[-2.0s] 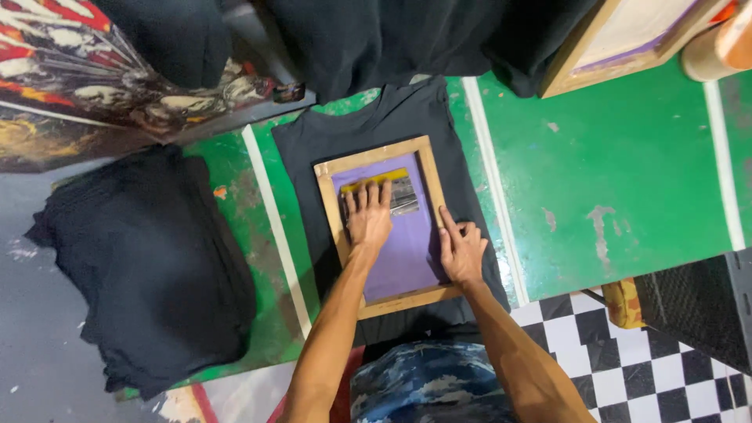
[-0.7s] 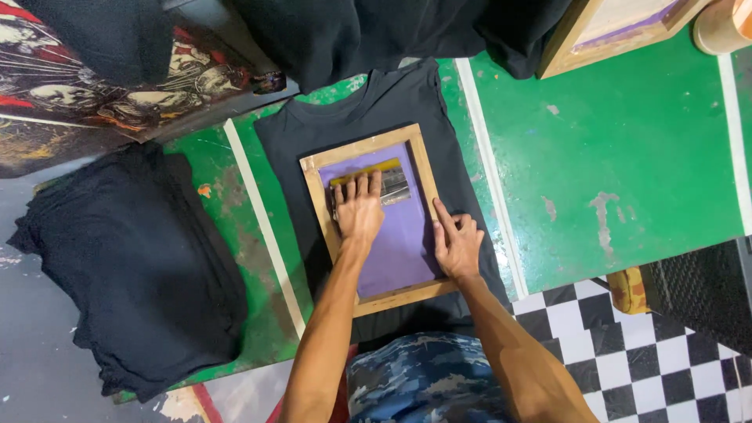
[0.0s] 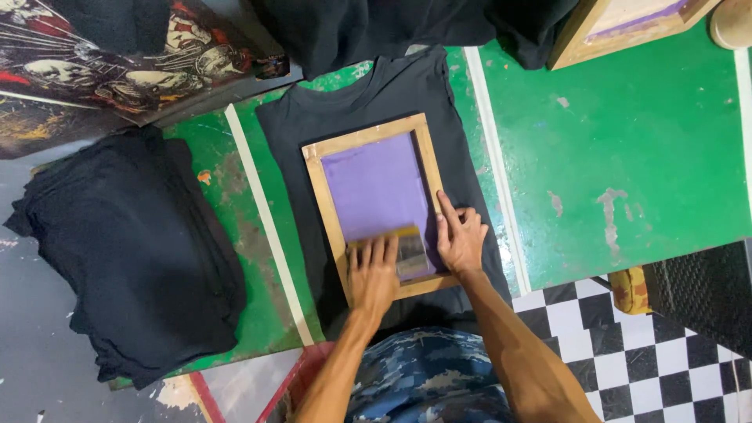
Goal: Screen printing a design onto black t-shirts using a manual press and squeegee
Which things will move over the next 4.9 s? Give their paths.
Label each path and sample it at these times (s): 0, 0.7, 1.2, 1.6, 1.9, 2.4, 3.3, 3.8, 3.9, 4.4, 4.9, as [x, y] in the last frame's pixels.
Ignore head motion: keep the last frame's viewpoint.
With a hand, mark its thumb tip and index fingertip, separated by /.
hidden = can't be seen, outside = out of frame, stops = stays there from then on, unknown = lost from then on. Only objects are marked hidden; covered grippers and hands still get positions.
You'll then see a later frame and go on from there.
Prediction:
yellow-edged squeegee: [387, 254] [383, 219] [378, 199] [376, 181] [391, 245] [377, 188] [374, 185] [382, 224] [392, 260] [370, 175] [366, 181]
left hand: [387, 259]/[394, 237] [385, 219]/[390, 201] [378, 208]/[384, 183] [376, 190]/[380, 168] [393, 246]/[396, 228] [380, 195]/[384, 170] [376, 190]/[381, 167] [387, 221]/[392, 203] [394, 253]/[401, 235] [370, 181]/[378, 157] [380, 227]/[374, 176]

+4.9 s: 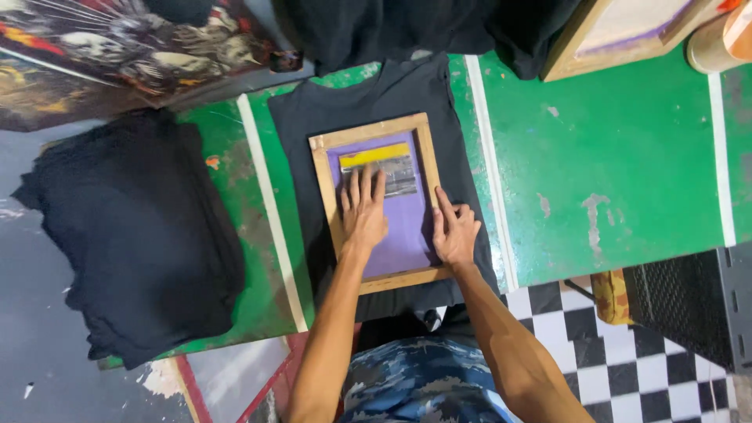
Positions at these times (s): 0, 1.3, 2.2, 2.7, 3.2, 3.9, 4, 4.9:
yellow-edged squeegee: [377, 172] [367, 170] [367, 170] [367, 170] [367, 170] [372, 167] [373, 165] [381, 157]
left hand: [383, 223]/[381, 173] [370, 298]/[362, 278] [368, 296]/[362, 276] [374, 294]/[366, 277] [376, 287]/[370, 274] [392, 202]/[383, 162] [393, 202]/[390, 160] [396, 186]/[397, 159]
right hand: [436, 212]/[438, 190] [432, 289]/[435, 265] [437, 286]/[438, 261] [438, 291]/[438, 268] [430, 283]/[430, 265] [430, 221]/[431, 200] [431, 221]/[432, 200] [438, 216]/[438, 197]

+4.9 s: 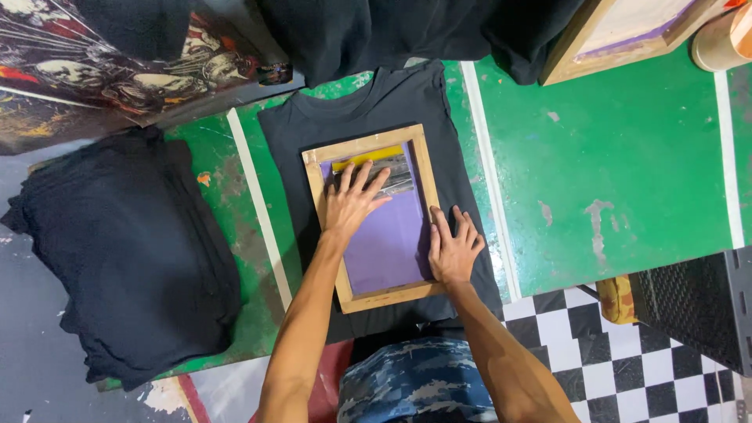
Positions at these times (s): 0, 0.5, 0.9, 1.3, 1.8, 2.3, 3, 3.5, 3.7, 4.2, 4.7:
yellow-edged squeegee: [371, 174] [370, 184] [387, 281] [376, 190] [370, 185] [392, 276] [371, 186] [394, 281] [380, 220] [372, 186] [391, 274]
left hand: [390, 198]/[389, 171] [387, 205]/[386, 180] [404, 300]/[404, 273] [394, 212]/[389, 185] [386, 207]/[382, 183] [410, 300]/[405, 273] [388, 206]/[384, 182] [410, 306]/[408, 278] [397, 244]/[392, 217] [388, 207]/[382, 183] [410, 299]/[403, 271]

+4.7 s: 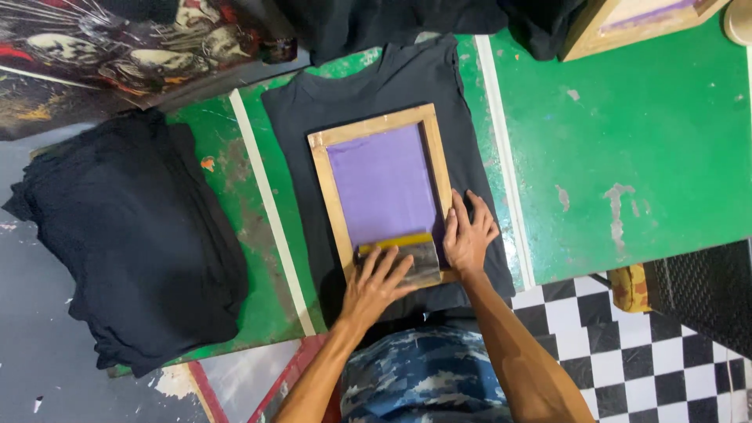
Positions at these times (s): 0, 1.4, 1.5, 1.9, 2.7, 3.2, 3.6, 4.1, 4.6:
yellow-edged squeegee: [398, 261] [376, 181] [376, 167] [376, 165] [360, 191] stops
wooden printing screen with purple mesh: [385, 201] [385, 201] [385, 201] [385, 201] [385, 201] [379, 208] [374, 223] [368, 228] [369, 233]
left hand: [417, 287]/[411, 258] [400, 205]/[396, 177] [396, 193]/[397, 165] [395, 196]/[398, 167] [378, 297]/[374, 275] [374, 300]/[373, 284] [361, 323]/[362, 297] [350, 321]/[353, 294] [355, 328]/[356, 300]
right hand: [452, 213]/[452, 192] [451, 214]/[452, 192] [450, 213]/[452, 193] [450, 212]/[452, 192] [435, 218]/[446, 193] [447, 290]/[446, 283] [438, 309]/[441, 284] [435, 308]/[441, 277] [438, 306]/[444, 277]

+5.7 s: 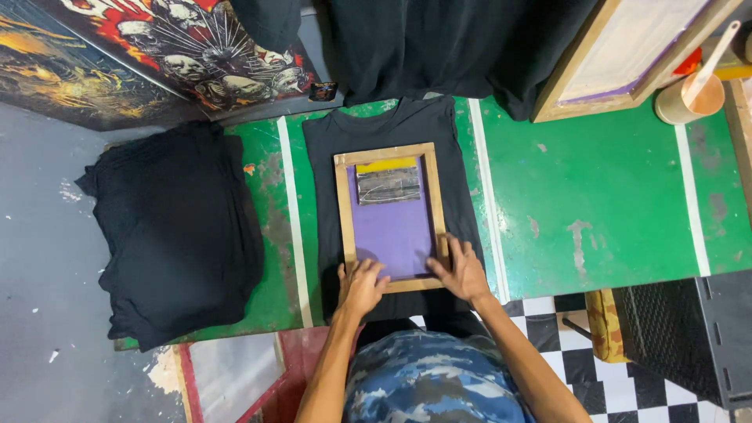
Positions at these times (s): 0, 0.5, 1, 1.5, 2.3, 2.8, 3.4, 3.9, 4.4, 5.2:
yellow-edged squeegee: [388, 181] [394, 174] [397, 169] [397, 169] [396, 171] [402, 218] [395, 179] [397, 191] [403, 219] [406, 259]
left hand: [389, 279]/[382, 266] [403, 214]/[404, 180] [402, 199]/[400, 175] [403, 201]/[403, 173] [406, 198]/[406, 174] [408, 245]/[413, 220] [404, 205]/[400, 182] [404, 215]/[401, 193] [411, 248]/[407, 224] [414, 286]/[410, 262]
right hand: [429, 262]/[444, 237] [445, 223]/[452, 217] stops

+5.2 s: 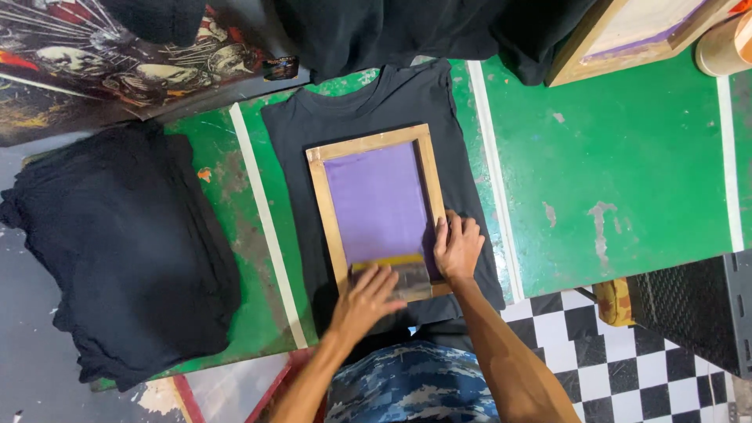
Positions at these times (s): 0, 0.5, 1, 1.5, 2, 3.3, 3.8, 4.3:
yellow-edged squeegee: [391, 280] [373, 186] [381, 215] [379, 219] [376, 185] [372, 181] stops
left hand: [402, 302]/[396, 276] [388, 210]/[377, 183] [396, 240]/[388, 214] [397, 245]/[386, 218] [393, 209]/[381, 184] [388, 208]/[380, 182] [386, 276]/[380, 252] [375, 305]/[370, 287]
right hand: [441, 222]/[447, 214] [441, 223]/[447, 215] [441, 223]/[448, 214] [441, 223]/[447, 216] [442, 223]/[447, 215] [441, 223]/[447, 215] [439, 222]/[445, 216] [419, 267]/[438, 232]

